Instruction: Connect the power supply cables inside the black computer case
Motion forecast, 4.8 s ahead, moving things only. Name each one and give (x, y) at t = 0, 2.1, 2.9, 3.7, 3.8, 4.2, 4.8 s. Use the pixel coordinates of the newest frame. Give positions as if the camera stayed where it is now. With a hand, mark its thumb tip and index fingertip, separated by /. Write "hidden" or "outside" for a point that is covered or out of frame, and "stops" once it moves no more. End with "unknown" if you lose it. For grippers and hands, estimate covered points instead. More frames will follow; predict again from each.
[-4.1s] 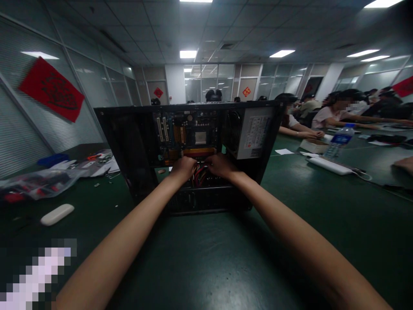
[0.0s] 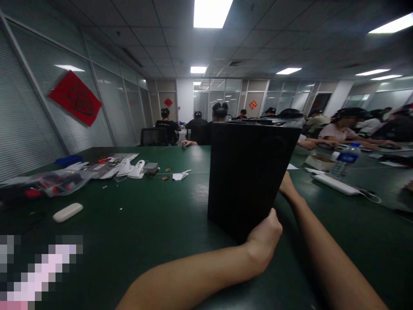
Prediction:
black computer case: (248, 177) (194, 172) stops
multicolored power cable bundle with connector: hidden hidden (196, 175) (210, 171) stops
left hand: (270, 224)/(266, 212) (199, 193)/(198, 190) (184, 171)/(194, 162) (201, 167)/(201, 147) (201, 170)/(201, 147) (200, 168)/(204, 150) (200, 163)/(205, 150)
right hand: (267, 167)/(271, 178) (202, 202)/(201, 201) (203, 159)/(197, 153) (217, 152)/(214, 147) (212, 157)/(208, 149) (210, 159)/(206, 150) (218, 162)/(200, 152)

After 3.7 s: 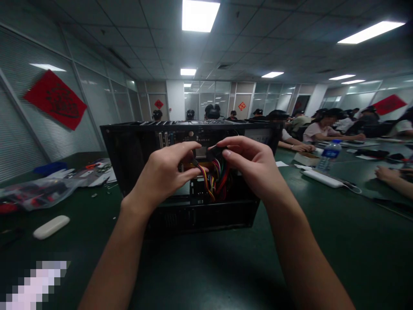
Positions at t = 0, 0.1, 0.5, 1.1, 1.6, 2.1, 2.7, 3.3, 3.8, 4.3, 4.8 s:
multicolored power cable bundle with connector: (213, 172) (211, 174) (211, 175) (208, 173) (200, 177) (200, 185) stops
left hand: (203, 169)/(202, 148) (203, 171)/(202, 148) (201, 169)/(205, 150) (200, 164)/(204, 150) (197, 168)/(199, 164) (193, 178)/(196, 180) (194, 181)/(196, 180) (194, 178)/(194, 181) (194, 179)/(193, 181) (195, 179)/(195, 179) (195, 181)/(197, 181)
right hand: (220, 153)/(216, 147) (215, 158)/(210, 149) (213, 159)/(208, 151) (219, 163)/(200, 153) (212, 169)/(202, 162) (213, 178)/(209, 178) (209, 181)/(205, 180) (208, 182)/(204, 181) (204, 179)/(200, 178) (205, 179)/(204, 178) (205, 179)/(205, 178)

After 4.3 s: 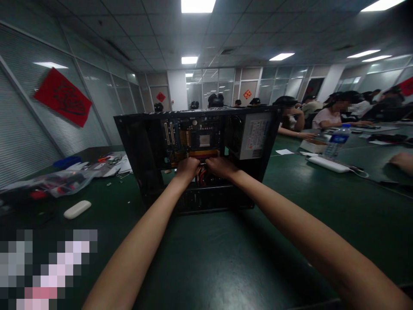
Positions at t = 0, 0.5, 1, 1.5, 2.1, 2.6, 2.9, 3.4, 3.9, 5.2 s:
left hand: (199, 167)/(199, 167) (199, 169)/(201, 169) (201, 166)/(201, 168) (200, 166)/(201, 169) (200, 167)/(202, 170) (201, 167)/(202, 170) (200, 167)/(202, 169) (200, 167)/(201, 168) (196, 179)/(189, 183) (187, 199)/(182, 195)
right hand: (208, 166)/(208, 166) (209, 167)/(208, 166) (207, 166)/(207, 166) (208, 166)/(207, 165) (211, 167)/(208, 166) (211, 166)/(209, 166) (212, 166)/(209, 167) (211, 166)/(209, 167) (211, 170)/(211, 173) (220, 190)/(229, 188)

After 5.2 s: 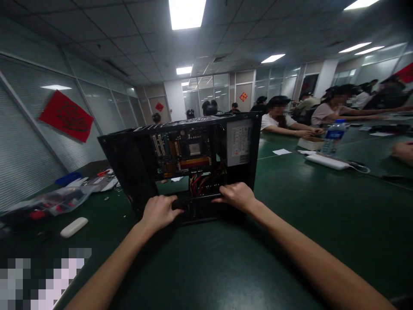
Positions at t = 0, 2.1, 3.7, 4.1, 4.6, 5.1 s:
black computer case: (186, 169) (206, 164) (183, 166) (169, 170) stops
left hand: (181, 210)/(176, 206) (226, 183)/(228, 185) (177, 198)/(170, 199) (160, 202)/(154, 205) (177, 183)/(173, 187) (183, 185)/(182, 187)

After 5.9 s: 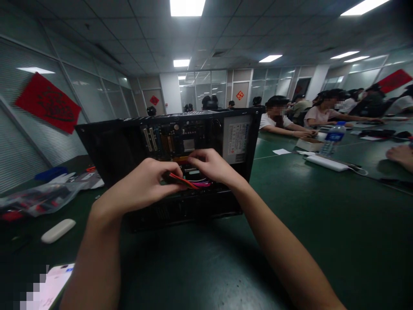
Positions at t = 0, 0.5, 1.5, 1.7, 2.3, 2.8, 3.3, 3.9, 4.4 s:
multicolored power cable bundle with connector: (191, 181) (189, 176) (197, 168) (197, 169) (192, 168) (199, 168) (192, 170) (200, 171) (195, 169)
left hand: (186, 188)/(184, 184) (191, 184)/(187, 173) (195, 172)/(189, 141) (196, 174)/(192, 144) (196, 178)/(187, 150) (190, 172)/(190, 145) (182, 173)/(187, 146) (191, 173)/(194, 141) (185, 174)/(188, 146)
right hand: (187, 161)/(185, 165) (176, 172)/(185, 178) (187, 156)/(194, 164) (184, 159)/(192, 164) (177, 172)/(188, 168) (180, 169)/(193, 165) (175, 169)/(188, 166) (186, 162)/(196, 167) (189, 150)/(186, 161)

